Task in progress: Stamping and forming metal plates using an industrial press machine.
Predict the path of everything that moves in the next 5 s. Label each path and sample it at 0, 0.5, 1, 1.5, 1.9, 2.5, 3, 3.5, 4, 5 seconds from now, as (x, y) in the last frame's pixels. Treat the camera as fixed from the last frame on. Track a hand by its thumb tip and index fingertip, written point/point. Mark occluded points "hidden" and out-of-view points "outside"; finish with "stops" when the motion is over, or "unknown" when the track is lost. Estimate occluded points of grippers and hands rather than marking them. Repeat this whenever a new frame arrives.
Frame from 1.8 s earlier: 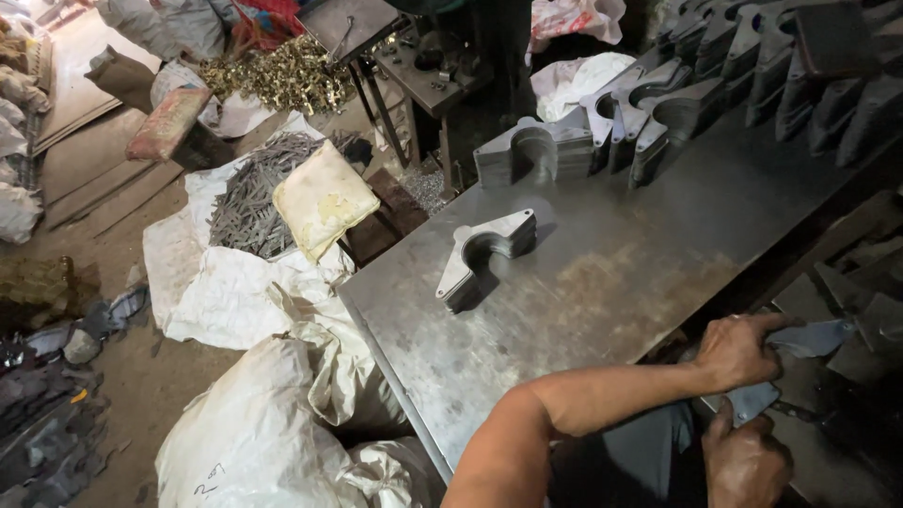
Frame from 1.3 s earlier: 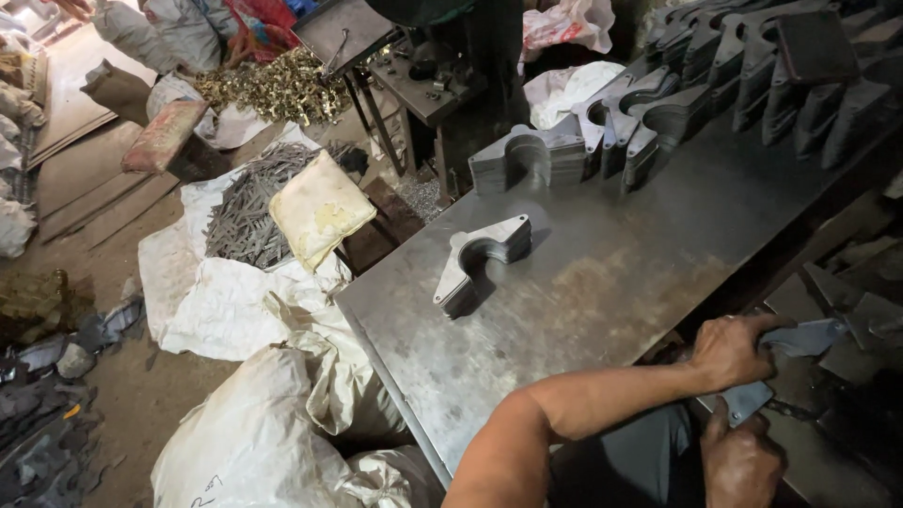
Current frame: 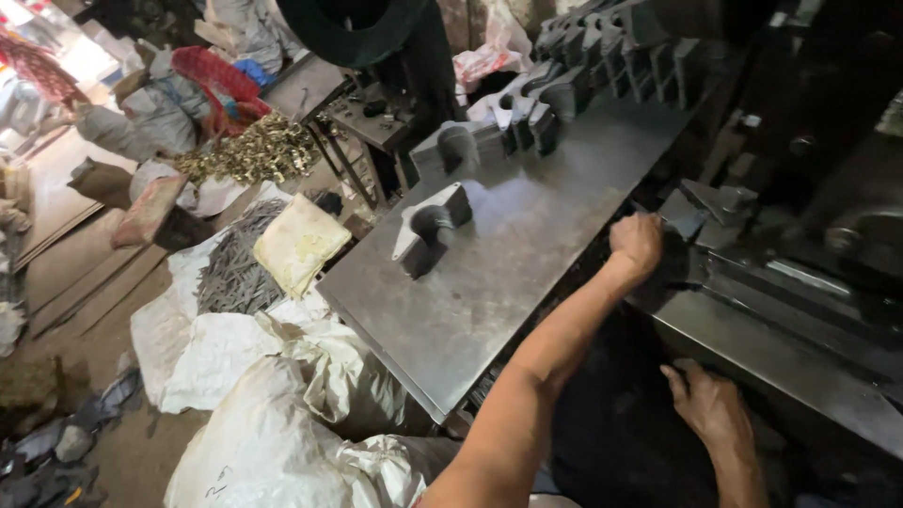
blue-grey notched metal plate: (672, 223) (760, 281) (770, 231) (763, 221) (767, 220) (832, 226) (837, 288) outside outside outside
left hand: (658, 220)/(651, 232) (759, 268)/(737, 272) (739, 248)/(741, 252) (737, 275)/(739, 256) (732, 273)/(734, 252) (751, 250)/(772, 221) (800, 292)/(805, 291) (811, 295)/(822, 286) (801, 293)/(811, 285) (776, 278)/(773, 272)
right hand: (664, 368)/(677, 360) (794, 346)/(744, 337) (793, 282)/(768, 298) (784, 260)/(753, 282) (785, 259)/(754, 281) (841, 301)/(810, 307) (833, 316)/(814, 311) (862, 316)/(882, 283) (833, 308)/(855, 284) (819, 292)/(827, 260)

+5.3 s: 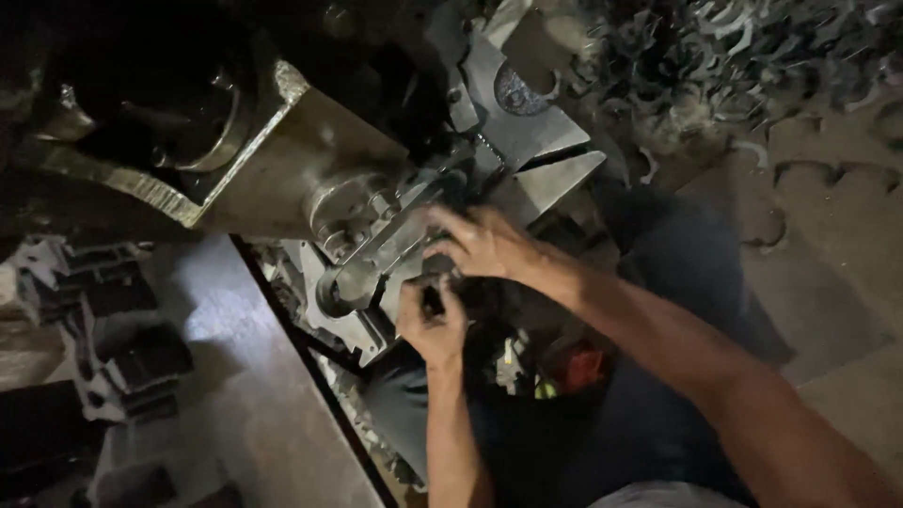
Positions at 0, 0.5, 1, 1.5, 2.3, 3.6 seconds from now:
blue-grey notched metal plate: (449, 181) (405, 176) (400, 199) (393, 205) (457, 204) hidden
grey notched metal plate: (316, 308) (316, 308) (316, 308) (316, 308) (311, 310) (376, 305)
left hand: (442, 276)/(430, 276) (407, 215)/(381, 211) (388, 257)/(378, 256) (383, 262)/(374, 265) (305, 314)/(304, 331) (365, 304)/(362, 303)
right hand: (448, 244)/(430, 226) (457, 218)/(446, 186) (470, 203)/(449, 192) (452, 201)/(435, 190) (504, 187)/(505, 175) (453, 293)/(454, 322)

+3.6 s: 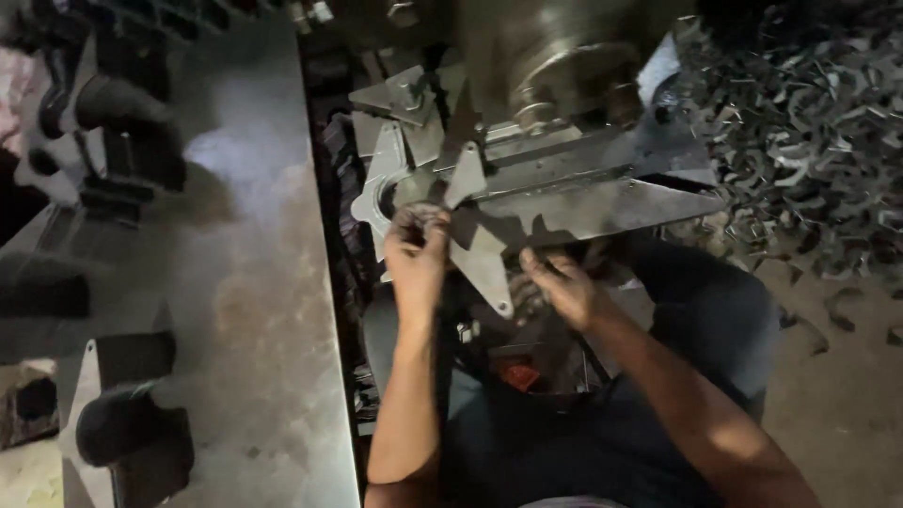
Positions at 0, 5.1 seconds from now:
grey notched metal plate: (451, 226) (413, 215)
left hand: (443, 219)/(441, 218) (392, 261)/(388, 257)
right hand: (527, 252)/(508, 280) (440, 249)/(436, 265)

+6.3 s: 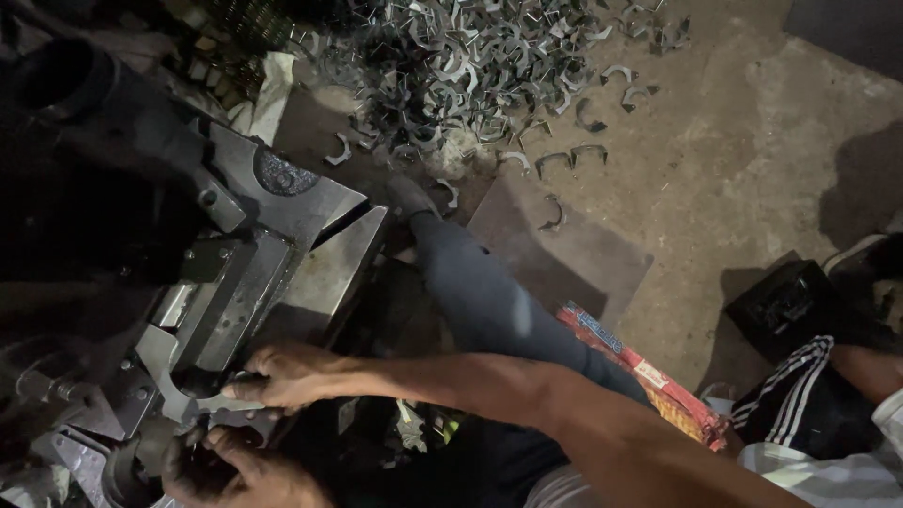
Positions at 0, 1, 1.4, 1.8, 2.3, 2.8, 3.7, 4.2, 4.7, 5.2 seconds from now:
grey notched metal plate: (172, 398) (170, 396) (172, 395) (175, 394) (182, 406) (138, 277) (212, 200) (204, 237) (182, 262) (195, 269)
left hand: (208, 435)/(179, 438) (208, 426)/(188, 428) (209, 431)/(192, 432) (216, 427)/(189, 435) (218, 434)/(196, 440) (135, 362)/(98, 357) (244, 332)/(231, 319) (239, 331)/(233, 321) (228, 350)/(222, 343) (237, 355)/(230, 348)
right hand: (225, 398)/(249, 399) (224, 393)/(255, 402) (227, 391)/(252, 399) (228, 391)/(256, 402) (215, 386)/(232, 383) (230, 259)/(223, 269) (267, 282)/(208, 261) (256, 310)/(227, 294) (227, 334)/(200, 320) (233, 338)/(212, 322)

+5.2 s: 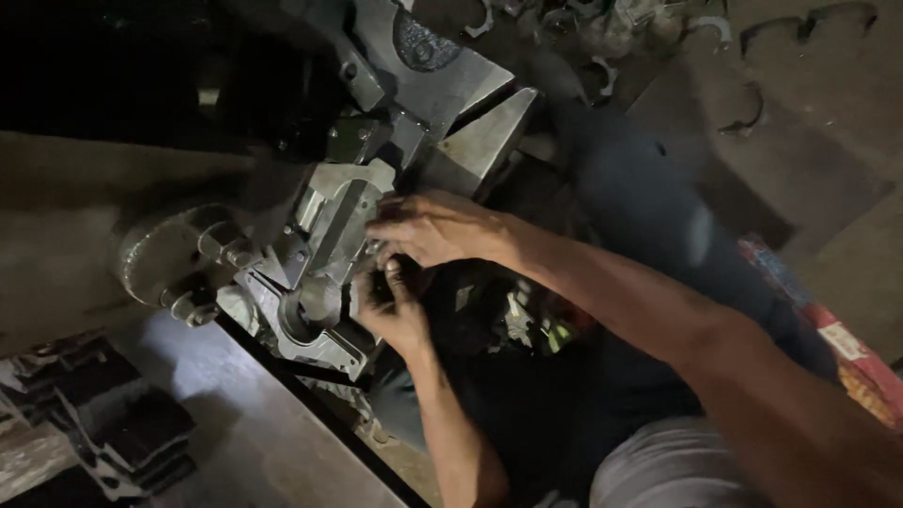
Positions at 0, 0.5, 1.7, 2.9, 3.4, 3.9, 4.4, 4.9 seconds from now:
grey notched metal plate: (370, 175) (376, 172) (323, 184) (323, 177) (338, 188) (462, 145) hidden hidden
grey notched metal plate: (286, 343) (286, 343) (286, 343) (286, 343) (286, 343) (287, 301) (290, 266) (356, 242)
left hand: (390, 263)/(385, 255) (385, 271)/(381, 265) (348, 252)/(329, 253) (323, 248)/(318, 251) (316, 256)/(293, 258) (276, 307)/(271, 326) (270, 280)/(242, 304) (350, 247)/(356, 260)
right hand: (390, 247)/(376, 228) (393, 251)/(386, 225) (387, 187)/(378, 174) (381, 167)/(368, 159) (388, 170)/(393, 139) (513, 94)/(514, 91) (476, 124)/(473, 130) (397, 239)/(411, 252)

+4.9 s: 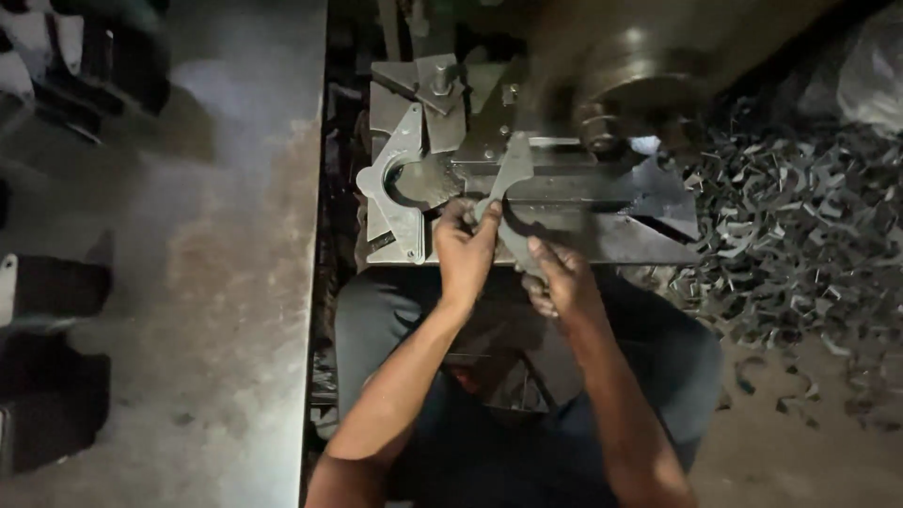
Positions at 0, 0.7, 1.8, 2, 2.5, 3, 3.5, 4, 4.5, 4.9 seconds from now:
grey notched metal plate: (492, 205) (497, 184) (604, 174) (615, 157) (592, 155) (607, 144) (602, 107) (570, 128) (574, 127) (565, 144)
left hand: (495, 204)/(485, 217) (489, 216)/(476, 203) (536, 216)/(549, 204) (536, 220)/(540, 207) (524, 216)/(525, 209) (515, 202)/(513, 193) (542, 149)/(543, 114) (516, 178)/(508, 167) (525, 173)/(515, 164) (483, 167)/(463, 148)
right hand: (535, 235)/(526, 253) (536, 211)/(528, 235) (563, 230)/(561, 206) (578, 216)/(575, 189) (541, 217)/(542, 188) (552, 184)/(607, 123) (586, 200)/(618, 161) (617, 176)/(613, 149) (612, 174)/(610, 148) (588, 172)/(614, 155)

